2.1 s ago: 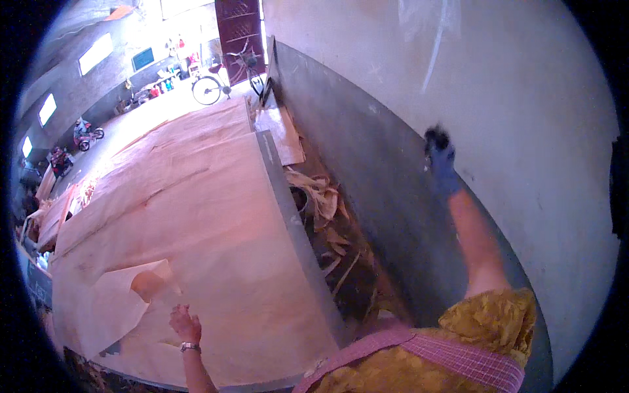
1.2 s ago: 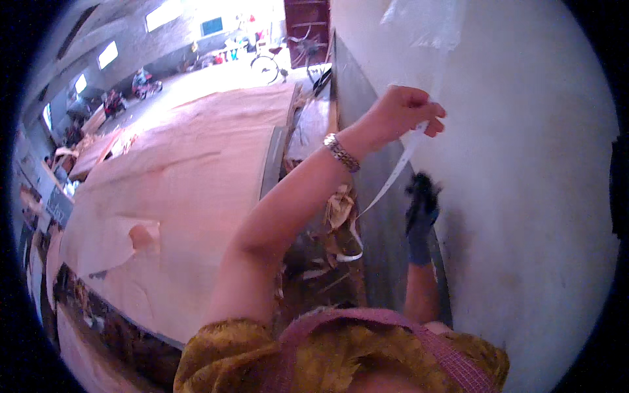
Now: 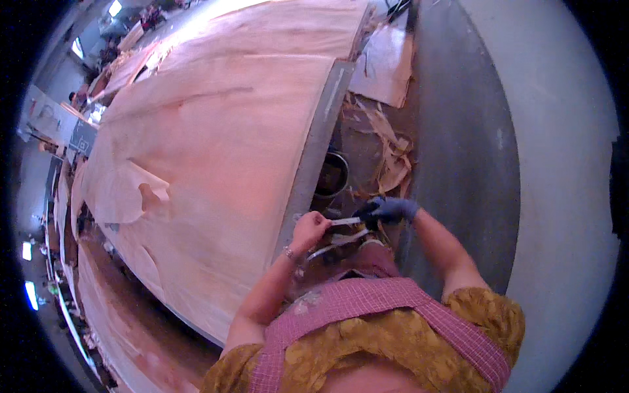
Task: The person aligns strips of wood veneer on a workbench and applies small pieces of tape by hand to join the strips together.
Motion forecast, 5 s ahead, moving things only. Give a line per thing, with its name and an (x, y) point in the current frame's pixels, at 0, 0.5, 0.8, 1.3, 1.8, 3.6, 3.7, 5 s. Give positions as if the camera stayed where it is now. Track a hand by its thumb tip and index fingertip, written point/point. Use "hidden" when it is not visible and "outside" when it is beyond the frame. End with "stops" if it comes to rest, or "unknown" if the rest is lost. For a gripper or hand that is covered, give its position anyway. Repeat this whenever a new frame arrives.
white paper tape strip: (344, 222) (349, 150) (343, 162) (354, 162) (274, 314) (163, 262) (159, 260) (147, 257)
small metal knife: hidden hidden hidden hidden hidden (168, 260) (162, 255) (150, 257)
left hand: (330, 221)/(323, 225) (329, 179)/(323, 189) (325, 187)/(314, 190) (311, 276)/(308, 278) (262, 324)/(256, 326) (179, 292)/(171, 285) (176, 291)/(170, 284) (144, 248)/(142, 240)
right hand: (369, 221)/(362, 219) (357, 156)/(355, 153) (336, 175)/(341, 165) (341, 169)/(342, 164) (296, 302)/(291, 300) (169, 264)/(171, 263) (165, 260)/(166, 261) (151, 263)/(153, 265)

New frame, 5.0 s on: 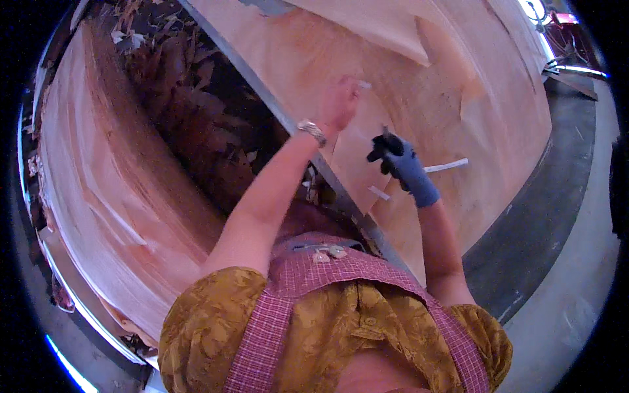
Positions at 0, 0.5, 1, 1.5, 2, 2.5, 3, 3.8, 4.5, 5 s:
white paper tape strip: (444, 166) (415, 165) (454, 160) (450, 210) (266, 233) (261, 277) (229, 233) (187, 157) (192, 63) (163, 44)
small metal knife: (386, 134) (341, 147) (408, 155) (411, 193) (412, 240) (482, 237) (498, 240) (379, 43) (406, 65) (295, 37)
large wood veneer sheet: (432, 79) (432, 79) (432, 79) (432, 79) (432, 79) (403, 40) (405, 33) outside stops
notched wood veneer piece: (393, 22) (393, 22) (393, 22) (393, 22) (393, 22) (393, 22) (393, 22) outside outside outside
left hand: (353, 97)/(356, 80) (337, 168)/(340, 148) (387, 178)/(400, 161) (391, 157)/(392, 148) (300, 69)/(310, 64) (329, 165)/(327, 156) (377, 179)/(384, 159) (252, 25)/(253, 27) outside outside
right hand: (381, 145)/(377, 147) (355, 156)/(358, 152) (403, 160)/(411, 157) (398, 233)/(401, 218) (404, 258)/(418, 243) (480, 248)/(484, 245) (494, 247)/(500, 245) (389, 51)/(397, 42) (407, 69)/(410, 64) (286, 43)/(312, 27)

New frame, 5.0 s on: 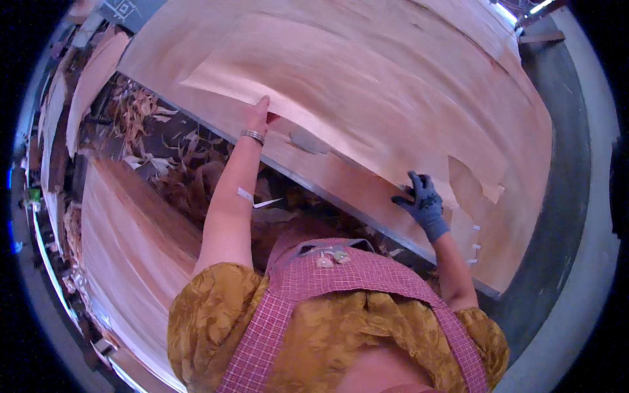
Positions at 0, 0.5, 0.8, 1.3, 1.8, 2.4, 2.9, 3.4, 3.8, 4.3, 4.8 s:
white paper tape strip: (259, 204) (238, 167) (242, 194) (241, 215) (247, 210) (242, 183) (243, 182) (249, 180) (278, 206) (276, 207) (261, 203)
small metal knife: (405, 190) (454, 166) (416, 185) (398, 209) (376, 155) (279, 82) (289, 134) (312, 163) (352, 186) (406, 170) (280, 82)
notched wood veneer piece: (344, 103) (346, 65) (333, 101) (328, 114) stops
left hand: (269, 94)/(269, 99) (273, 48)/(274, 53) (260, 87)/(259, 94) (256, 113)/(252, 120) (263, 110)/(251, 99) (268, 88)/(271, 76) (283, 92)/(270, 74) (277, 91)/(266, 73) (306, 110)/(299, 93) (306, 112)/(299, 93) (301, 96)/(289, 78)
right hand: (401, 197)/(413, 176) (452, 166)/(454, 160) (423, 188)/(423, 176) (406, 210)/(404, 197) (372, 166)/(376, 153) (282, 94)/(288, 88) (292, 150)/(297, 142) (325, 176)/(324, 165) (360, 199)/(360, 188) (409, 175)/(407, 171) (292, 82)/(288, 78)

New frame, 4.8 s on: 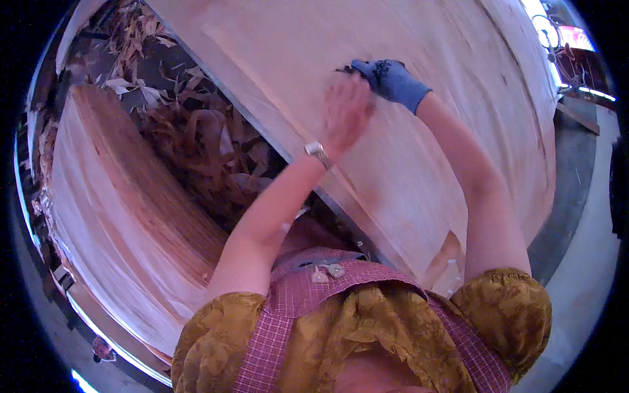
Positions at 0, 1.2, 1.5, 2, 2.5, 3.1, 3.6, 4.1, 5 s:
white paper tape strip: (286, 227) (330, 238) (344, 239) (319, 154) (277, 107) (213, 101) outside (264, 7) (304, 142)
small metal knife: (345, 70) (426, 229) (399, 270) (397, 189) (394, 198) (395, 195) (405, 186) (427, 186) (337, 116)
notched wood veneer piece: (383, 98) (383, 98) (383, 98) (412, 81) (404, 105) (357, 131) (453, 38) (475, 88) (475, 88)
left hand: (370, 108)/(366, 80) (416, 202)/(441, 183) (417, 203)/(442, 183) (401, 65)/(420, 52) (384, 65)/(389, 64) (291, 54)/(306, 41) outside (364, 124)/(386, 105) (375, 98)/(370, 94)
right hand: (361, 78)/(356, 70) (422, 246)/(429, 239) (396, 279)/(404, 272) (401, 196)/(408, 193) (398, 203)/(406, 200) (399, 203)/(409, 197) (403, 197)/(410, 194) (427, 199)/(429, 196) (309, 143)/(318, 117)

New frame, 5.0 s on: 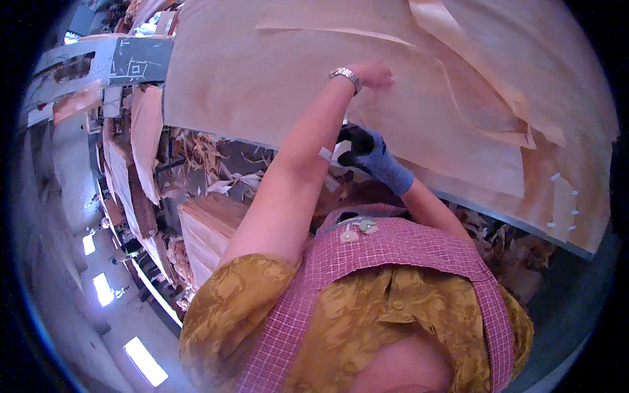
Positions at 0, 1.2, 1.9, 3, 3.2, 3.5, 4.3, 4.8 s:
white paper tape strip: (337, 154) (401, 68) (448, 86) (559, 211) (565, 202) (592, 198) (606, 217) (601, 217)
small metal knife: (346, 124) (419, 65) (469, 65) (570, 230) (574, 218) (573, 228) (579, 232) (570, 233)
left hand: (389, 81)/(387, 81) (389, 85)/(391, 77) (401, 89)/(401, 68) (456, 96)/(449, 85) (562, 199)/(561, 194) unknown
right hand: (340, 153)/(335, 133) (409, 79)/(406, 83) (454, 72)/(448, 72) (554, 226)/(552, 218) (559, 221)/(558, 208) (560, 222)/(572, 217) (566, 228)/(574, 216) (556, 229)/(558, 222)

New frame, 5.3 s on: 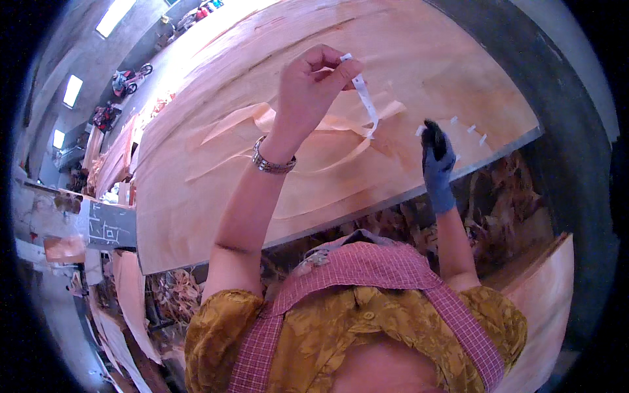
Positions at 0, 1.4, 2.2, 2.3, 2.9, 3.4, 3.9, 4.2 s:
white paper tape strip: (366, 98) (404, 185) (318, 208) (314, 214) (291, 189) (277, 206) (268, 202) (302, 198)
small metal knife: (435, 131) (420, 185) (332, 201) (326, 207) (291, 180) (251, 198) (263, 190) (306, 183)
left hand: (354, 65)/(351, 67) (395, 196)/(403, 174) (295, 230)/(294, 214) (301, 234)/(302, 218) (311, 229)/(307, 212) (273, 217)/(261, 207) (272, 212)/(258, 199) (270, 218)/(259, 208)
right hand: (418, 138)/(421, 123) (411, 194)/(409, 194) (329, 214)/(329, 217) (323, 219)/(324, 222) (293, 187)/(296, 185) (254, 202)/(260, 194) (268, 198)/(277, 197) (305, 194)/(308, 198)

